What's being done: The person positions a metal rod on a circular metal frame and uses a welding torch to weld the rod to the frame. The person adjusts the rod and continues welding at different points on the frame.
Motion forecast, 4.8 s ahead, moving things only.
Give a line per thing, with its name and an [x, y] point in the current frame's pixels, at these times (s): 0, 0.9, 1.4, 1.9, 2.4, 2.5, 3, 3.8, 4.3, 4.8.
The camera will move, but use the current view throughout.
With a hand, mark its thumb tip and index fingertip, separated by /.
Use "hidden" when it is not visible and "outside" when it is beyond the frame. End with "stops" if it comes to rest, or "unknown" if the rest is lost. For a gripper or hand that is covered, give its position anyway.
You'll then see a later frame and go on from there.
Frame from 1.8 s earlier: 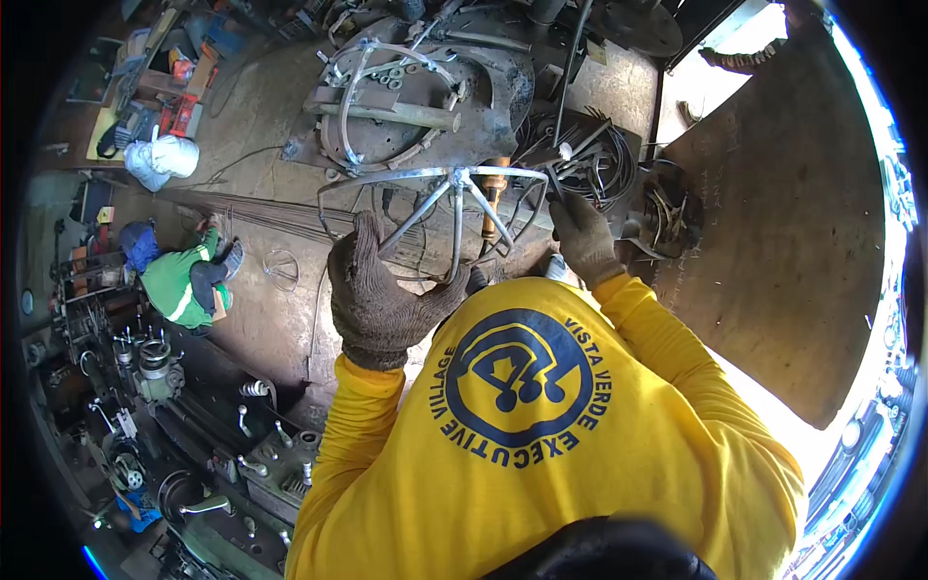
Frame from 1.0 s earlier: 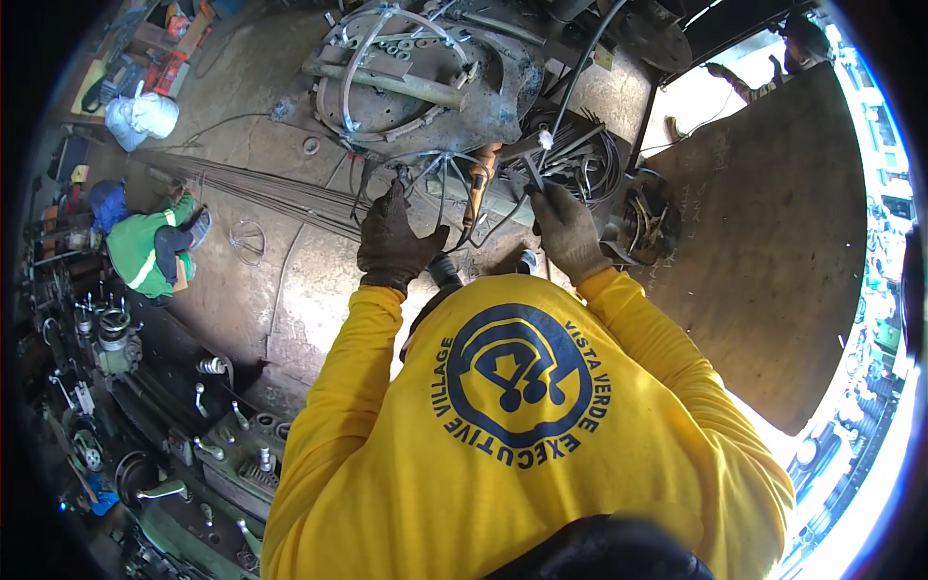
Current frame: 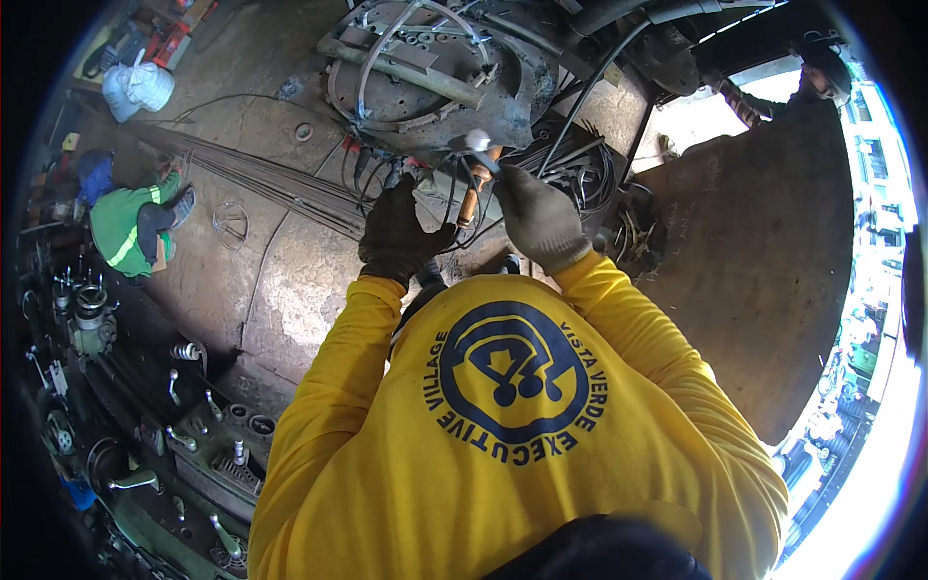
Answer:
dome-shaped metal rod cage: [420, 188] [421, 189] [423, 195] [430, 196] [427, 180] [427, 168] [424, 149] [444, 154] [449, 144] [405, 130]
metal hammer: [481, 157] [532, 77] [520, 80] stops
left hand: [448, 228]/[408, 176] [425, 236]/[369, 177] [433, 246]/[372, 182] [440, 247]/[374, 182] [441, 240]/[341, 169] [441, 235]/[331, 164] [369, 182]/[345, 158] [377, 199]/[333, 154] [380, 195]/[361, 152] [359, 167]/[361, 143]
right hand: [497, 192]/[499, 177] [543, 111]/[542, 104] [512, 113]/[523, 95] [508, 123]/[519, 110] [506, 130]/[523, 108] [513, 129]/[533, 105] [594, 171]/[545, 149] [547, 230]/[523, 201] [543, 226]/[523, 205] [576, 285]/[597, 254]

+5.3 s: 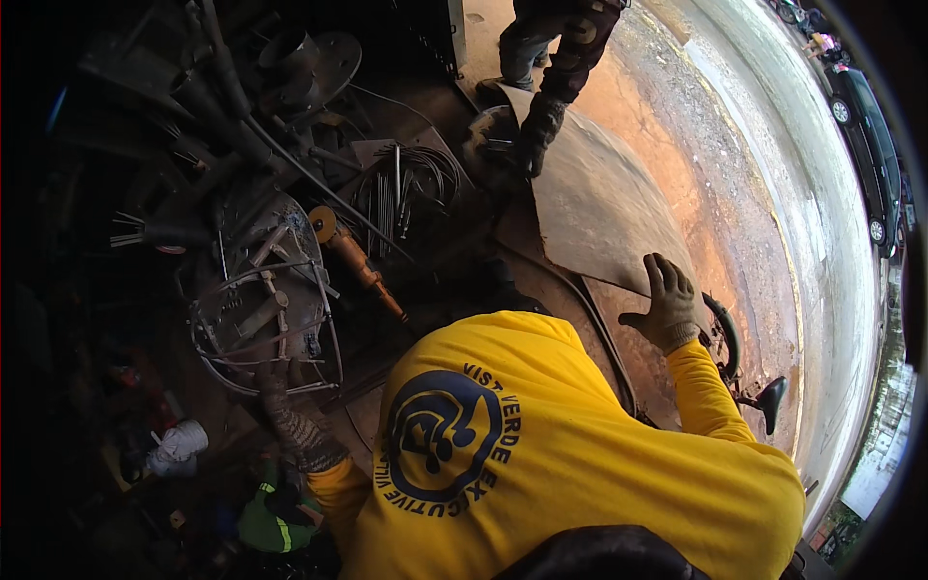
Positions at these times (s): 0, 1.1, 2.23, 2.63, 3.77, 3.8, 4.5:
dome-shaped metal rod cage: [268, 331] [277, 348] [254, 354] [253, 353] [298, 368] [296, 369] [288, 382]
large plywood sheet: [606, 210] [600, 53] [531, 39] stops
left hand: [269, 383]/[264, 359] [294, 395]/[271, 388] [271, 396]/[231, 391] [269, 399]/[231, 390] [305, 415]/[298, 416] [307, 417]/[300, 417] [301, 399]/[287, 416]

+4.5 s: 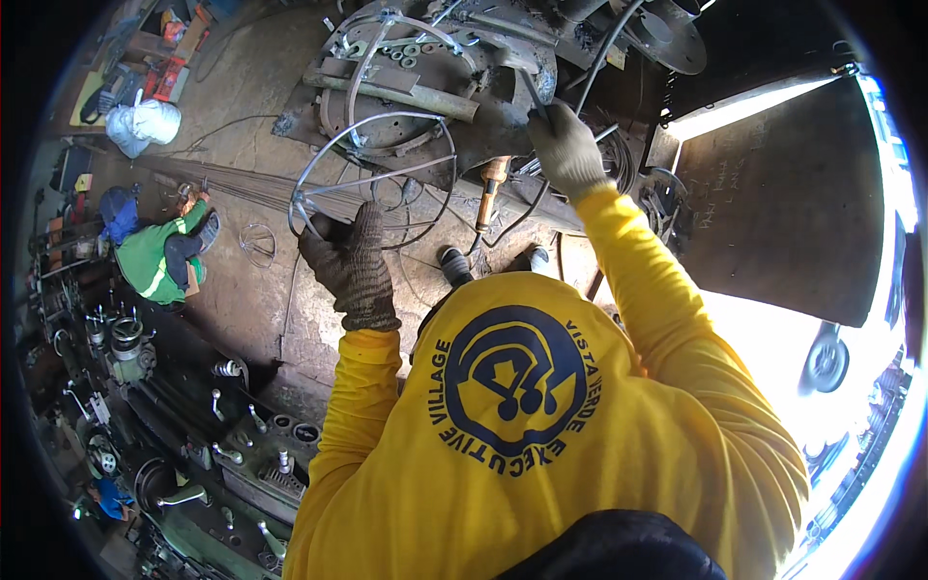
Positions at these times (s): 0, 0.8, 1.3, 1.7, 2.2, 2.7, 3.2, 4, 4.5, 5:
dome-shaped metal rod cage: [374, 180] [392, 185] [387, 188] [388, 188] [393, 194] [412, 196] [409, 197] [436, 149] [457, 115] [456, 117]
metal hammer: [526, 80] [502, 166] [489, 167] [497, 167] [514, 174] [517, 168] [518, 160] [592, 171] [564, 166] [567, 159]
left hand: [372, 208]/[330, 207] [401, 217]/[355, 207] [397, 219]/[362, 211] [393, 223]/[369, 209] [350, 224]/[355, 228] [372, 227]/[373, 219] [392, 264]/[341, 248] [428, 217]/[375, 188] [458, 157]/[388, 123] [457, 163]/[384, 128]
right hand: [529, 118]/[540, 118] [514, 212]/[519, 204] [507, 213]/[512, 201] [506, 213]/[512, 203] [520, 215]/[522, 216] [507, 207]/[494, 198] [490, 219]/[493, 206] [575, 199]/[564, 208] [554, 205]/[549, 212] [549, 200]/[548, 205]

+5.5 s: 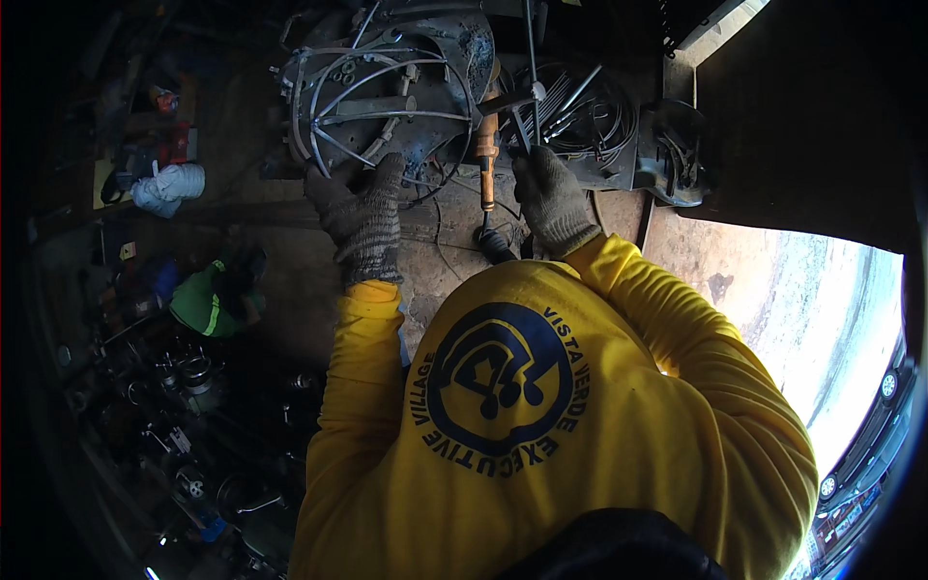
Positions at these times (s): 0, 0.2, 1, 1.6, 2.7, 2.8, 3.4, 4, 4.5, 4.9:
dome-shaped metal rod cage: [389, 123] [391, 123] [390, 107] stops
metal hammer: [518, 116] [514, 121] [503, 149] [512, 140] [498, 157] [511, 153] [509, 147] [485, 183] [468, 200] [496, 161]
left hand: [404, 160]/[316, 160] [403, 159]/[318, 157] [406, 114]/[347, 119] [394, 118]/[359, 114] [403, 122]/[349, 117] [402, 117]/[345, 110] [404, 111]/[357, 110] [405, 113]/[347, 103] [409, 109]/[358, 115] [407, 107]/[359, 110]
right hand: [512, 162]/[520, 169] [517, 164]/[519, 168] [512, 194]/[512, 197] [511, 190]/[518, 189] [505, 199]/[515, 188] [511, 198]/[520, 188] [512, 192]/[521, 185] [517, 206]/[508, 178] [524, 203]/[498, 181] [518, 201]/[513, 177]

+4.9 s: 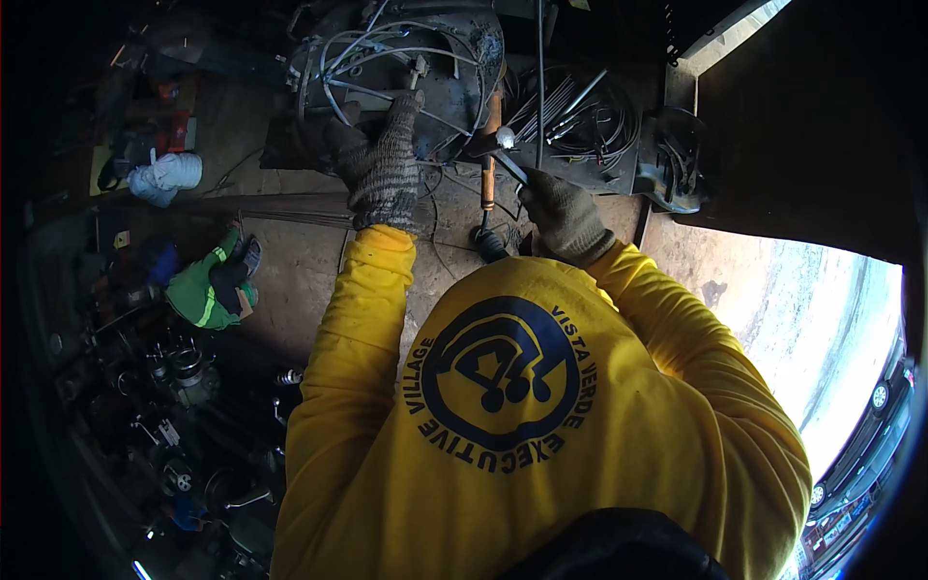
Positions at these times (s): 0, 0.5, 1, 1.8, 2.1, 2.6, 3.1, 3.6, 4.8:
dome-shaped metal rod cage: [402, 93] [402, 95] [403, 95] [383, 92] [383, 132] [382, 112] [374, 128] [391, 154] [420, 141]
metal hammer: [502, 157] [486, 174] [477, 181] [495, 18] [433, 29] stops
left hand: [417, 98]/[367, 100] [415, 102]/[376, 101] [416, 102]/[366, 99] [402, 107]/[324, 101] [391, 151]/[321, 124] [385, 151]/[302, 121] [333, 172]/[279, 138] [329, 195]/[267, 150] [380, 195]/[347, 172]
right hand: [521, 198]/[517, 174] [500, 210]/[499, 183] [505, 221]/[502, 195] [500, 49]/[493, 48] [441, 45]/[443, 53] [450, 91]/[467, 53] [477, 166]/[501, 112] [482, 162]/[473, 160] [508, 145]/[491, 157]

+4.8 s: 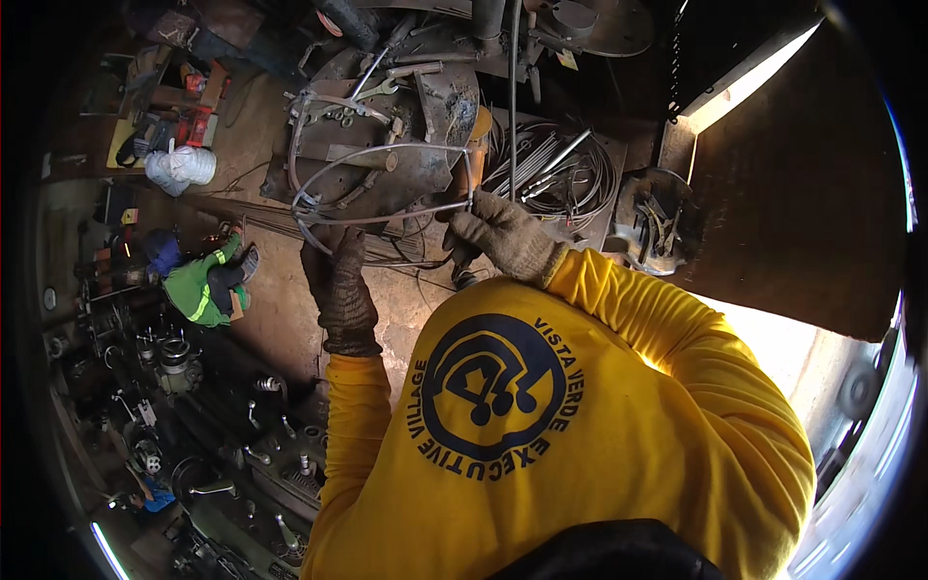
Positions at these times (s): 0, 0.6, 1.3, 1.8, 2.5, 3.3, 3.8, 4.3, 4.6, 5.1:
dome-shaped metal rod cage: [384, 203] [368, 222] [362, 228] [359, 224] [357, 222] [360, 214] [372, 203] stops
welding electrode holder with cable: hidden hidden hidden hidden outside [626, 271] [578, 253] [549, 253] stops
left hand: [347, 245]/[324, 221] [320, 250]/[301, 219] [312, 259]/[297, 224] [325, 261]/[289, 244] [330, 250]/[291, 236] [354, 223]/[301, 195] [363, 207]/[296, 177] [370, 211]/[304, 175] [370, 216]/[303, 182] [366, 217]/[299, 183]
right hand: [456, 216]/[444, 223] [445, 273]/[422, 244] [420, 284]/[405, 258] outside outside [590, 286]/[607, 265] [564, 288]/[579, 266] [540, 281]/[555, 254] stops

